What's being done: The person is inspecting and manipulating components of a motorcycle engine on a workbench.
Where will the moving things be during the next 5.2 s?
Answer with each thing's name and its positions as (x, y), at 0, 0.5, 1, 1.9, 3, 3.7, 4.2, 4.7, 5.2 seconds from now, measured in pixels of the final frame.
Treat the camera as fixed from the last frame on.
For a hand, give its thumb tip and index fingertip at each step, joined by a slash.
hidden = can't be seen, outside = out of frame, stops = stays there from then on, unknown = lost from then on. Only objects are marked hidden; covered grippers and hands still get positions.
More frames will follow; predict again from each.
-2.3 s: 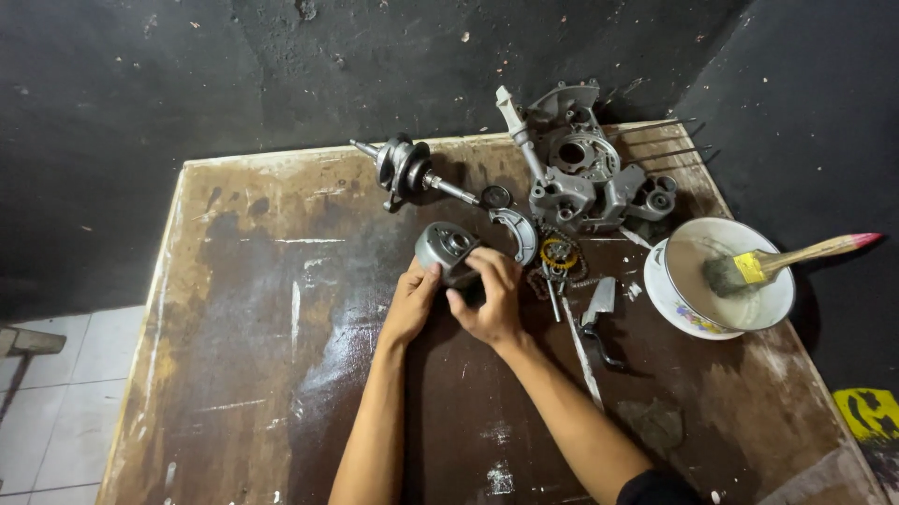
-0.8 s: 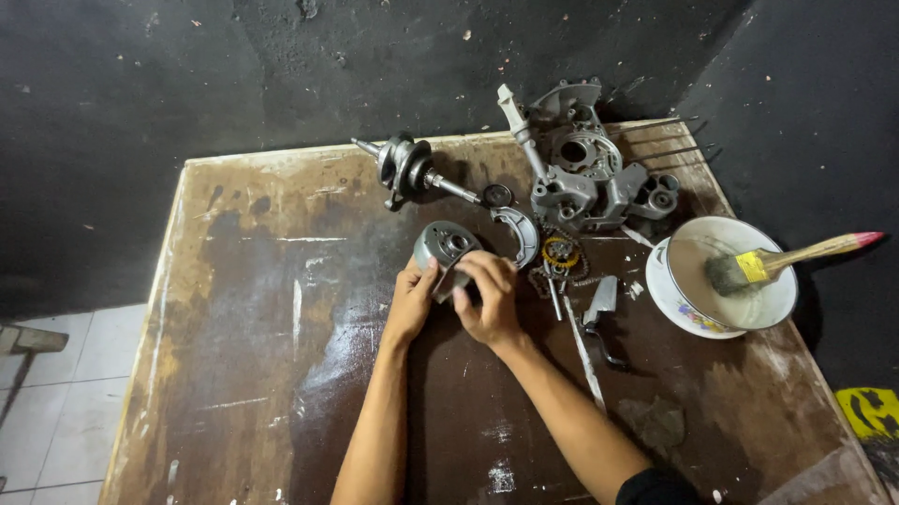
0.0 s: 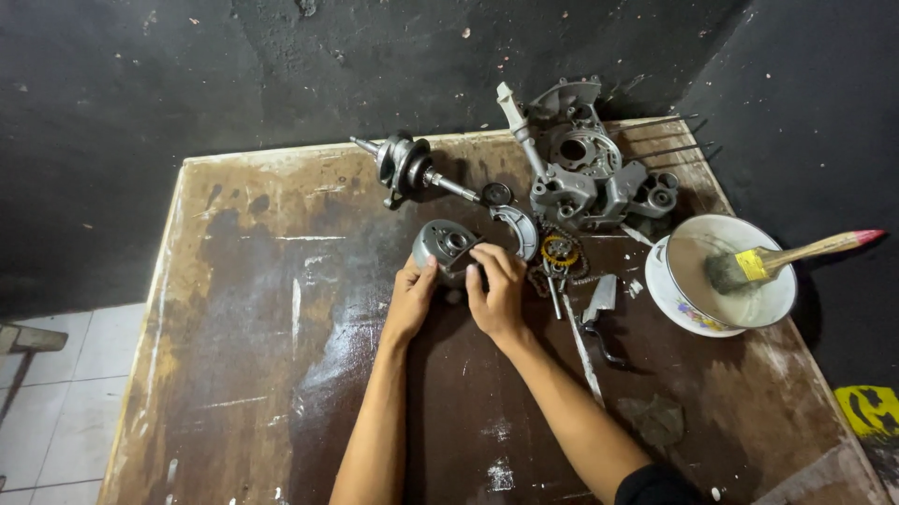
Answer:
small dark piece of sandpaper: (462, 261) (448, 280) (450, 278) (456, 280) (464, 261) (453, 274) (472, 256) (458, 270) (470, 253)
left hand: (432, 257)/(450, 262) (431, 259)/(447, 270) (432, 258)/(445, 264) (417, 253)/(444, 270) (425, 257)/(442, 257) (420, 255)/(441, 254) (445, 268)/(441, 244) stops
right hand: (466, 270)/(468, 260) (461, 278)/(461, 267) (465, 275)/(465, 260) (454, 284)/(463, 262) (444, 286)/(469, 252) (455, 284)/(463, 261) (448, 286)/(474, 243) stops

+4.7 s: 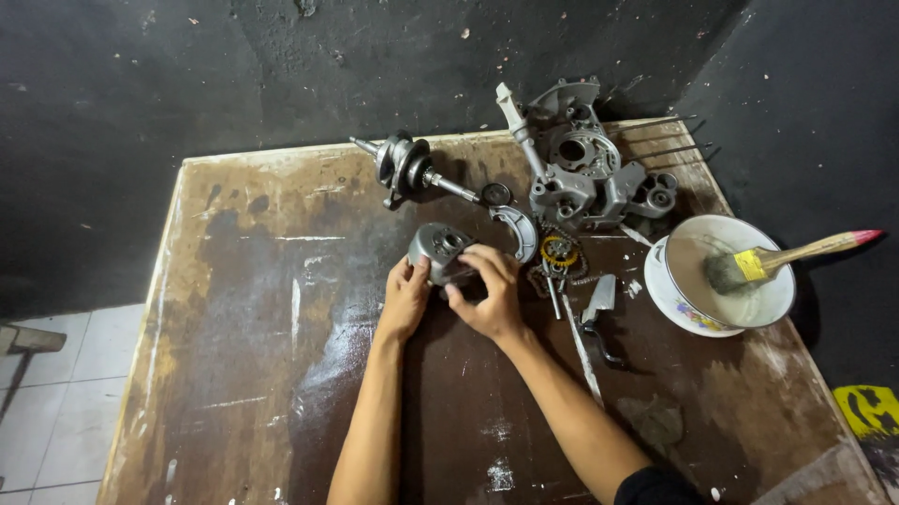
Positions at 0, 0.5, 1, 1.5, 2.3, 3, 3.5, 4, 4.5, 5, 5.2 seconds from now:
small dark piece of sandpaper: (458, 269) (470, 253) (471, 254) (458, 274) (462, 274) (467, 257) (470, 254) (456, 270) (474, 253) (462, 261) (456, 268)
left hand: (422, 257)/(437, 250) (427, 258)/(435, 244) (435, 264)/(448, 262) (421, 257)/(442, 256) (421, 258)/(440, 260) (421, 258)/(441, 256) (427, 260)/(442, 257) (437, 266)/(446, 262) (457, 280)/(457, 266) stops
right hand: (449, 288)/(462, 259) (448, 285)/(472, 249) (452, 282)/(470, 255) (447, 291)/(465, 263) (449, 297)/(467, 265) (449, 290)/(470, 252) (447, 286)/(469, 254) (458, 291)/(462, 267) (477, 268)/(475, 250) (463, 278)/(468, 254) (460, 281)/(466, 256)

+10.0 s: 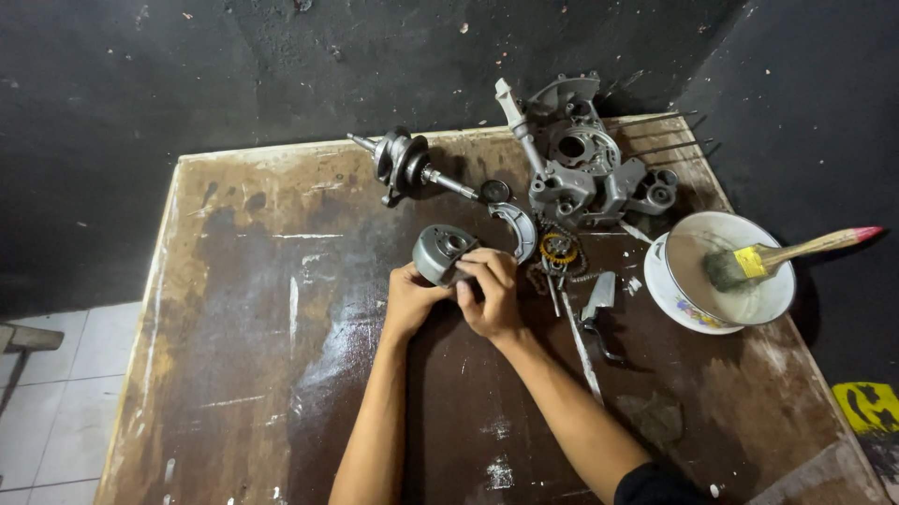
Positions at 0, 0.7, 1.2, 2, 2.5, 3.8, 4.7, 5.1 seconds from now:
small dark piece of sandpaper: (454, 271) (461, 261) (476, 257) (472, 254) (468, 258) (467, 248) stops
right hand: (462, 276)/(464, 262) (469, 268)/(470, 255) (474, 261)/(475, 247) (470, 260)/(474, 244) (462, 268)/(472, 246) (449, 288)/(470, 243) stops

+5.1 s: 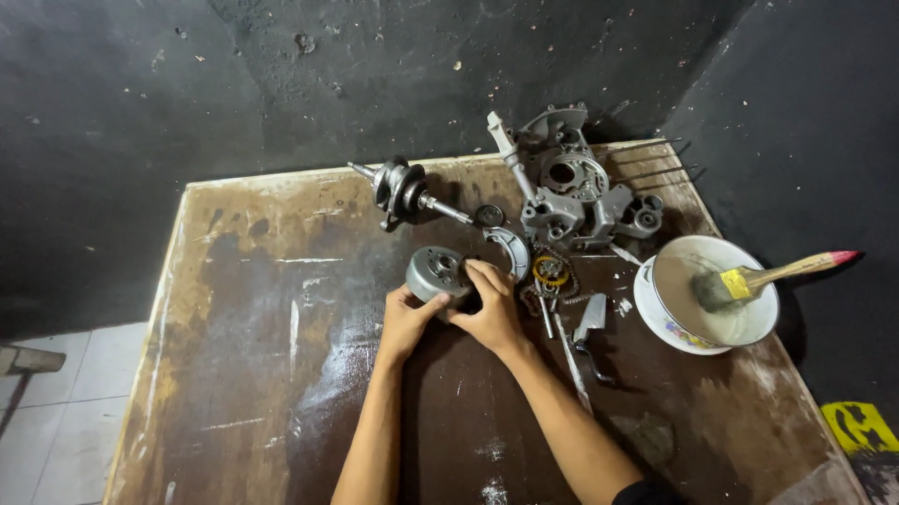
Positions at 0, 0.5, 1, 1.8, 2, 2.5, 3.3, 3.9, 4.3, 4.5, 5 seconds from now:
left hand: (446, 297)/(445, 289) (447, 298)/(442, 287) (450, 306)/(443, 289) (452, 304)/(445, 285) (452, 304)/(445, 286) (456, 307)/(449, 286) (454, 307)/(447, 292) (455, 306)/(447, 289) (456, 307)/(449, 290) (460, 307)/(452, 287) (425, 282)/(431, 275)

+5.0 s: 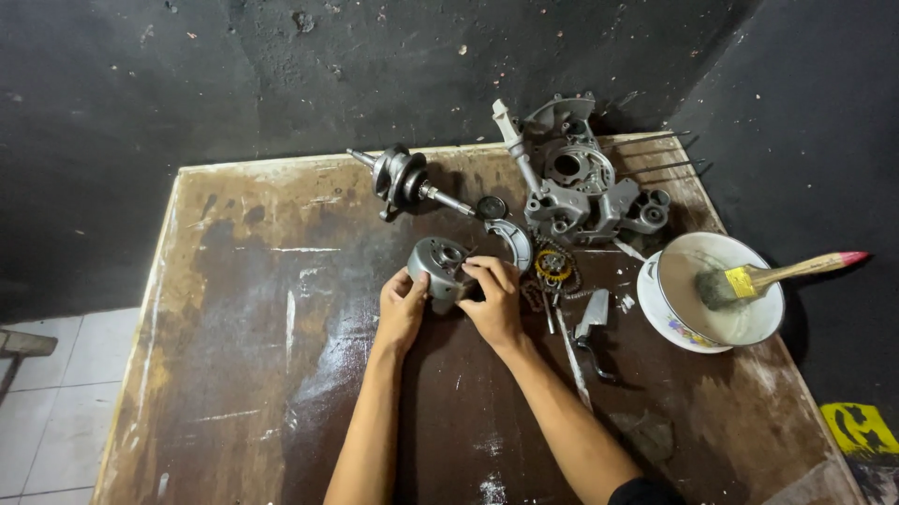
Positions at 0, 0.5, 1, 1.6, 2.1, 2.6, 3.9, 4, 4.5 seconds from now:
left hand: (426, 275)/(432, 267) (451, 295)/(446, 277) (448, 291)/(441, 273) (456, 302)/(445, 274) stops
right hand: (459, 294)/(466, 267) (452, 293)/(468, 263) (453, 300)/(457, 268) (445, 302)/(462, 266) (456, 297)/(466, 267) (448, 297)/(464, 262) (447, 303)/(463, 270) stops

